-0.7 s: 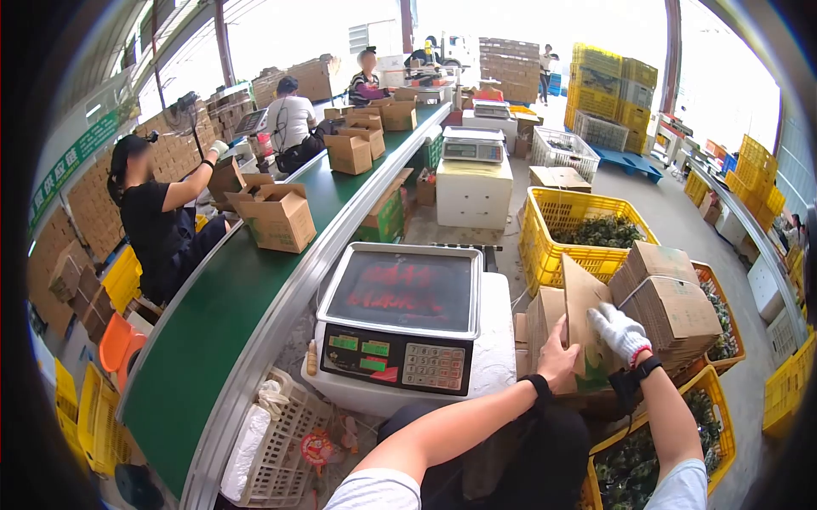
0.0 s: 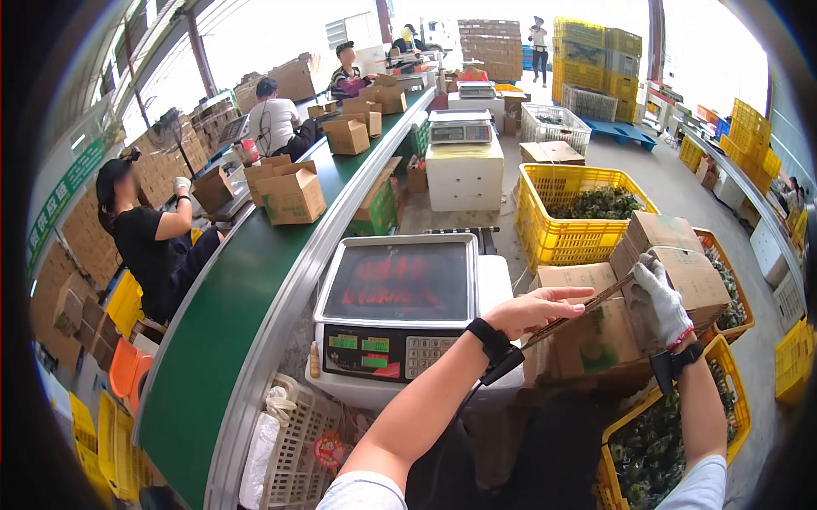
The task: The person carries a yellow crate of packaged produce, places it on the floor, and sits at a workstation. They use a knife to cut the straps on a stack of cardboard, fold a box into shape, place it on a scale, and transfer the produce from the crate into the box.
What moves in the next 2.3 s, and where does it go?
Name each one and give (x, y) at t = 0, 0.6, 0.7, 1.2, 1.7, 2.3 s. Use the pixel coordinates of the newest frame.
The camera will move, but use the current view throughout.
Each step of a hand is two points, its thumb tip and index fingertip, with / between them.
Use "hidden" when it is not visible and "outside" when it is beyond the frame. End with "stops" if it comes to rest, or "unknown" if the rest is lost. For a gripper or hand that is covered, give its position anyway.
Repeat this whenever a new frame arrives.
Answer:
left hand: (582, 305)/(592, 287) (576, 279)/(577, 271) (573, 265)/(570, 258) (577, 256)/(578, 275) (588, 250)/(583, 255) (587, 274)/(564, 284)
right hand: (642, 267)/(639, 259) (659, 301)/(653, 287) (658, 316)/(653, 299) (655, 312)/(658, 287) (625, 340)/(635, 316) (626, 324)/(635, 304)

